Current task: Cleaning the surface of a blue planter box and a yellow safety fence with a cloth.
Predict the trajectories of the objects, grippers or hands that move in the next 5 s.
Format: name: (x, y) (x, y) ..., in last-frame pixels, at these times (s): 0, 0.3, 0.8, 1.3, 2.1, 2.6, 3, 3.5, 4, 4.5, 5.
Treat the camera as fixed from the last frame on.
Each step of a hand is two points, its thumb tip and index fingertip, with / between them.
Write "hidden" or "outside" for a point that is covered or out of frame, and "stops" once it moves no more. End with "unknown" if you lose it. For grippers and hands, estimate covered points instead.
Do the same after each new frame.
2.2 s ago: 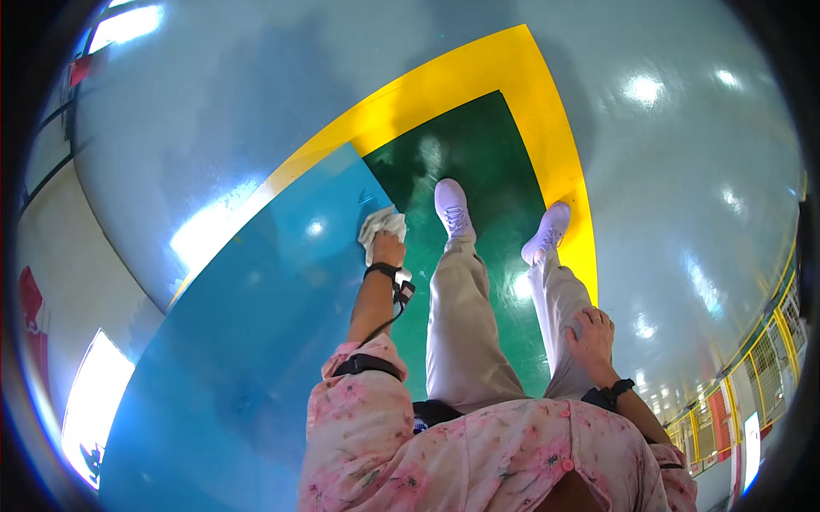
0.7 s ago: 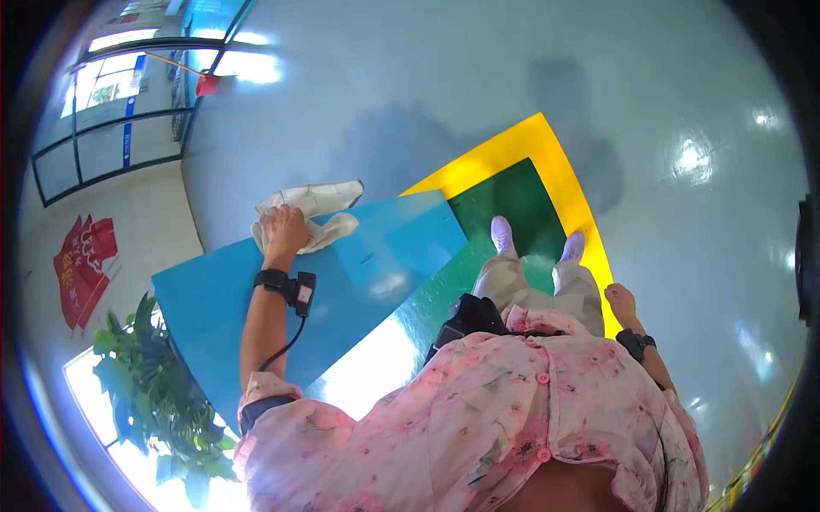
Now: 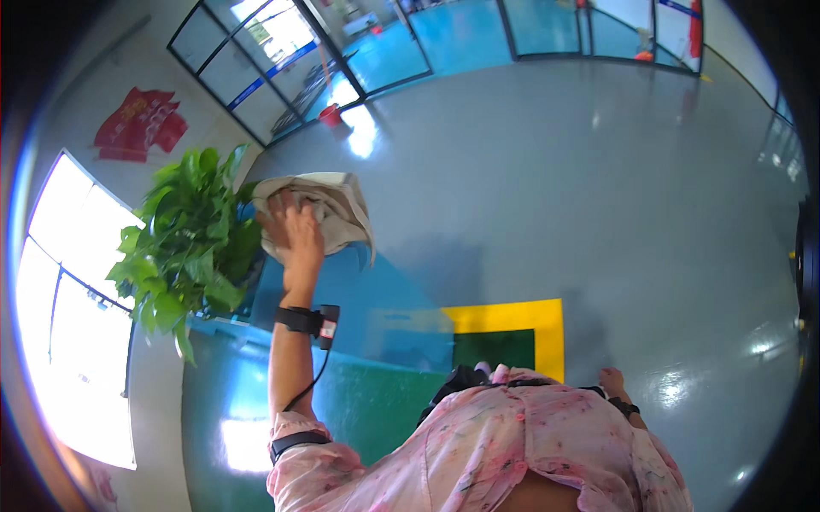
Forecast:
white cleaning cloth: (323, 209) (333, 191) (369, 246) (380, 281) (651, 297) (704, 301) (739, 304) (773, 306) (789, 280) hidden hidden
left hand: (307, 218)/(303, 206) (321, 200)/(315, 188) (360, 238)/(354, 224) (375, 260)/(367, 251) (645, 292)/(651, 285) (590, 249)/(584, 241) (630, 234)/(628, 225) (761, 310)/(772, 311) (791, 276)/(798, 279) (798, 247)/(800, 247) unknown
right hand: (598, 372)/(598, 372) (584, 370)/(585, 368) (611, 437)/(609, 439) (606, 434)/(604, 435) (574, 461)/(569, 464) (681, 377)/(676, 380) (693, 372)/(688, 377) (760, 327)/(772, 339) (786, 283)/(783, 284) unknown

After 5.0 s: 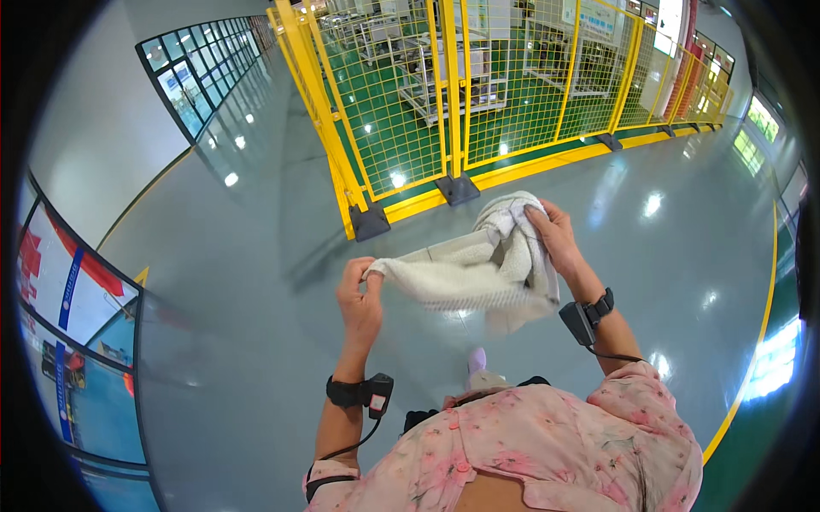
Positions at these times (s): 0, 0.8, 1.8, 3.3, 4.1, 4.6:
white cleaning cloth: (484, 265) (427, 188) (383, 130) (300, 81) (315, 107) (303, 76)
left hand: (375, 271)/(378, 267) (371, 201)/(374, 197) (386, 141)/(383, 127) (318, 87)/(320, 77) (316, 112)/(310, 95) (303, 79)/(287, 69)
right hand: (528, 211)/(519, 206) (458, 169)/(459, 161) (379, 129)/(376, 121) (344, 58)/(347, 52) (333, 57)/(339, 41) (337, 57)/(343, 41)

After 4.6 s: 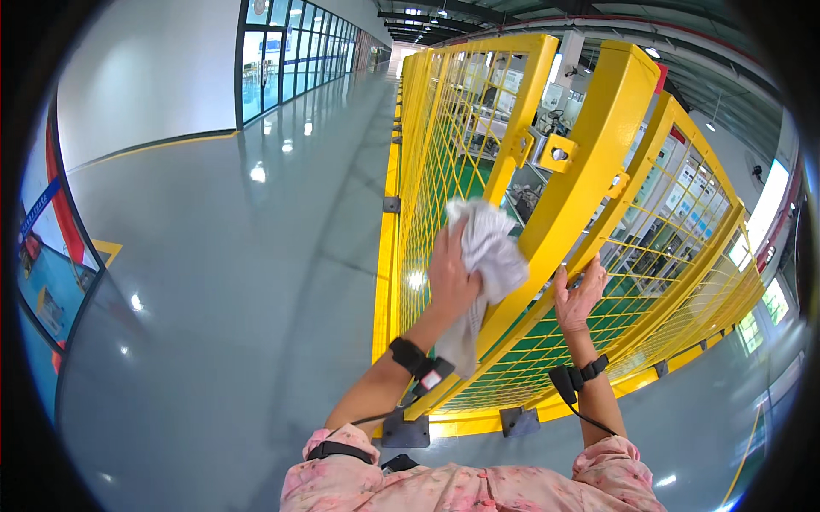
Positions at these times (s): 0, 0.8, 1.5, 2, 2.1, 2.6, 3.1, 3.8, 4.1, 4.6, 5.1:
white cleaning cloth: (484, 262) (456, 270) (470, 203) (431, 210) (496, 88) (512, 73) (514, 124) (475, 128) (491, 182) (462, 146) (456, 203)
left hand: (475, 262)/(460, 219) (465, 283)/(442, 252) (494, 198)/(476, 170) (433, 196)/(432, 166) (496, 96)/(501, 56) (515, 43)/(505, 38) (554, 27)/(549, 31) (488, 96)/(478, 78) (492, 190)/(483, 156) (469, 130)/(463, 103) (448, 207)/(448, 186)
right hand: (562, 266)/(594, 247) (563, 261)/(594, 246) (548, 261)/(580, 241) (556, 263)/(584, 247) (563, 270)/(592, 256) (581, 283)/(609, 278) (570, 273)/(600, 268) (566, 263)/(591, 260) (574, 283)/(607, 274) (544, 345)/(569, 324) (500, 261)/(550, 247)

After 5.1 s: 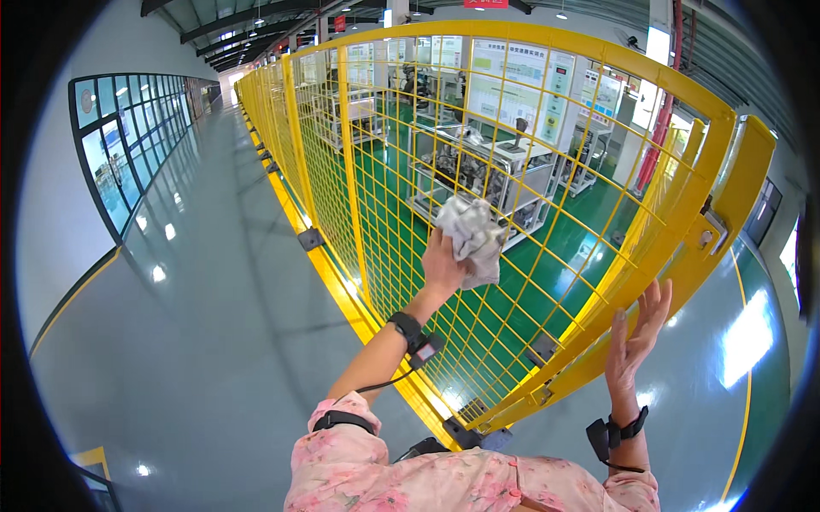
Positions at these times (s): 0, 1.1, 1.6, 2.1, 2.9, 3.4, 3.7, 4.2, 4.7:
white cleaning cloth: (471, 237) (456, 329) (494, 232) (436, 218) (372, 127) (374, 183) (348, 138) (369, 178) (404, 296)
left hand: (462, 245)/(451, 221) (456, 339)/(447, 327) (496, 227)/(477, 193) (433, 205)/(415, 175) (364, 125)/(353, 105) (374, 192)/(368, 176) (344, 114)/(330, 107) (375, 191)/(373, 188) (407, 293)/(407, 286)
right hand: (624, 310)/(664, 279) (602, 282)/(612, 274) (585, 278)/(597, 275) (595, 283)/(605, 280) (651, 330)/(652, 332) (663, 339)/(663, 338) (669, 343)/(664, 345) (682, 352)/(682, 351) (662, 334)/(664, 335)

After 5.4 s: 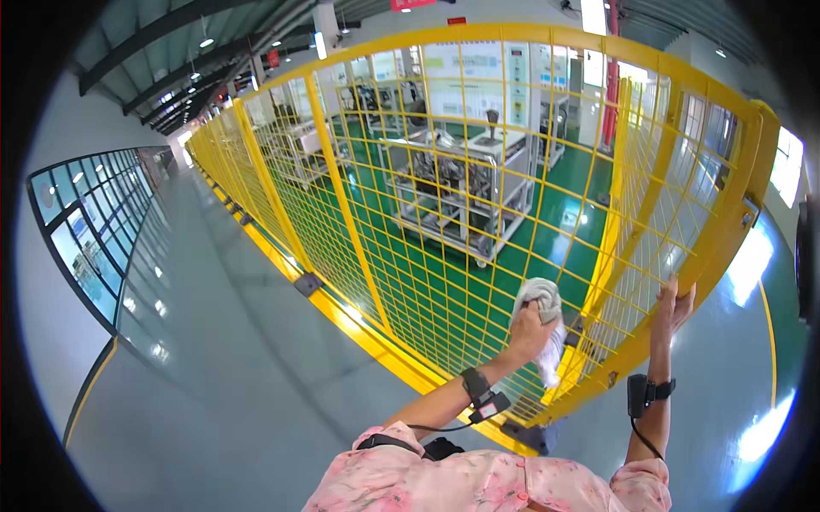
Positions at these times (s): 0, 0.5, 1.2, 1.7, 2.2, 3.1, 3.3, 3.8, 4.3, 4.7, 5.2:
white cleaning cloth: (542, 317) (520, 49) (308, 72) (344, 183) (492, 359) (384, 291) (458, 342) (397, 266) (458, 309) (466, 269) (460, 267)
left hand: (543, 315)/(531, 290) (525, 24)/(513, 9) (302, 66)/(294, 68) (344, 186)/(338, 184) (489, 362)/(487, 352) (395, 290)/(388, 285) (468, 337)/(462, 330) (388, 247)/(391, 247) (488, 322)/(483, 307) (446, 267)/(447, 244) (478, 291)/(475, 265)
right hand: (675, 277)/(676, 276) (696, 298)/(699, 294) (716, 338)/(729, 324) (717, 321)/(730, 309) (712, 298)/(713, 296) (721, 306)/(722, 300) (717, 302)/(716, 298) (703, 292)/(701, 294) stops

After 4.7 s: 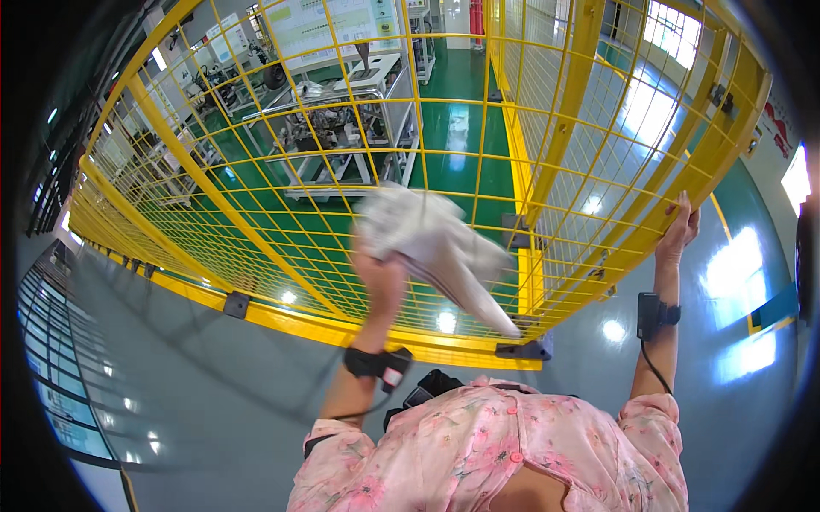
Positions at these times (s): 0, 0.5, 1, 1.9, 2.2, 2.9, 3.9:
white cleaning cloth: (425, 241) (413, 238) (544, 207) (611, 262) (550, 301) (570, 259) (394, 282)
left hand: (400, 248)/(389, 220) (444, 257)/(431, 229) (537, 238)/(537, 208) (611, 277)/(627, 267) (554, 314)/(564, 305) (562, 255)/(571, 243) (391, 276)/(388, 266)
right hand: (684, 193)/(679, 196) (683, 195)/(680, 197) (672, 187)/(669, 194) (664, 185)/(658, 192) (665, 185)/(660, 190) (673, 193)/(669, 195) (684, 197)/(682, 190)

